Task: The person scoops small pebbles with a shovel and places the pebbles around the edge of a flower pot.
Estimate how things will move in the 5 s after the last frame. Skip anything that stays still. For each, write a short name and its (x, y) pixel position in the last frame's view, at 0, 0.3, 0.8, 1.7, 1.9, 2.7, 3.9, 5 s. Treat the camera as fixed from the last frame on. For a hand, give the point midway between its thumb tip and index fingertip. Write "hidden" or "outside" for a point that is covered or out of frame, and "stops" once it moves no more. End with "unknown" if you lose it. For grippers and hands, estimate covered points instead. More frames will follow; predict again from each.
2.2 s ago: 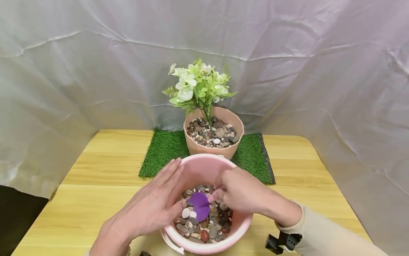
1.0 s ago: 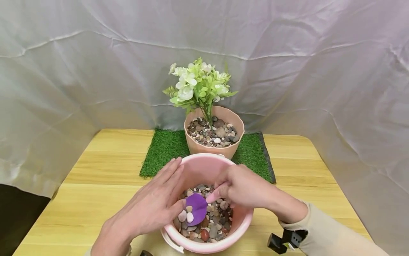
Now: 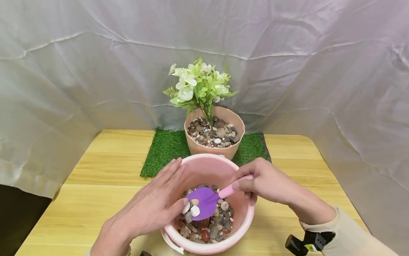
purple shovel with pink handle: (213, 199) (219, 191) (227, 186) (238, 170) (244, 153) (249, 129) (254, 127) (259, 129)
scoop of white, gray and tan pebbles: (191, 210) (195, 197) (202, 190) (211, 171) (216, 152) (228, 127) (234, 127) (239, 130)
right hand: (233, 187) (243, 181) (250, 178) (265, 161) (270, 147) (267, 129) (273, 125) (279, 126)

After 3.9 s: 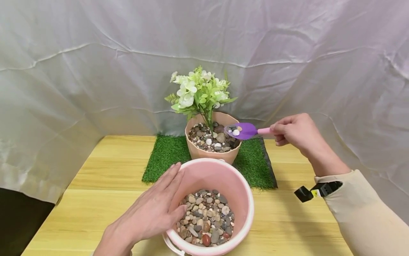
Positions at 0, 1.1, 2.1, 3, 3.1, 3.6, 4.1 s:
purple shovel with pink handle: (253, 132) (258, 133) (249, 131) (214, 183) (212, 184) (206, 190) (200, 204)
right hand: (271, 129) (277, 130) (267, 127) (228, 179) (225, 182) (217, 186) (213, 198)

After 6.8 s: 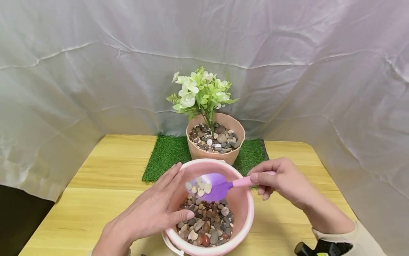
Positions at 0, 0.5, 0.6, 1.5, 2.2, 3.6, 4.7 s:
purple shovel with pink handle: (224, 186) (254, 136) (259, 134) (263, 132) (260, 132) (240, 156) (210, 196)
scoop of beige and gray pebbles: (199, 188) (234, 132) (240, 131) (246, 132) (239, 136) hidden hidden
right hand: (250, 177) (277, 135) (278, 132) (281, 131) (279, 131) (261, 153) (221, 194)

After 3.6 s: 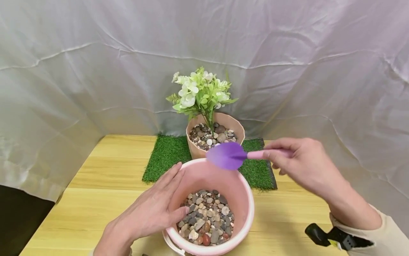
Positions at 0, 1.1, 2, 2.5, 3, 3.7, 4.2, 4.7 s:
purple shovel with pink handle: (240, 156) (210, 195) (204, 200) (204, 201) (205, 202) (203, 201) (207, 193) (218, 189)
gray oval pebble: hidden hidden hidden hidden hidden hidden (177, 197) (185, 191)
right hand: (261, 152) (222, 194) (213, 195) (214, 195) (217, 191) (219, 191) (229, 184) (243, 180)

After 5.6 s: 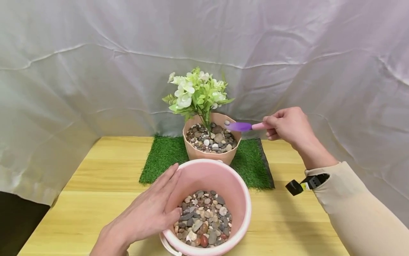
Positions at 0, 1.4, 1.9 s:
purple shovel with pink handle: (248, 127) (256, 142) (266, 184)
right hand: (264, 122) (276, 146) (283, 188)

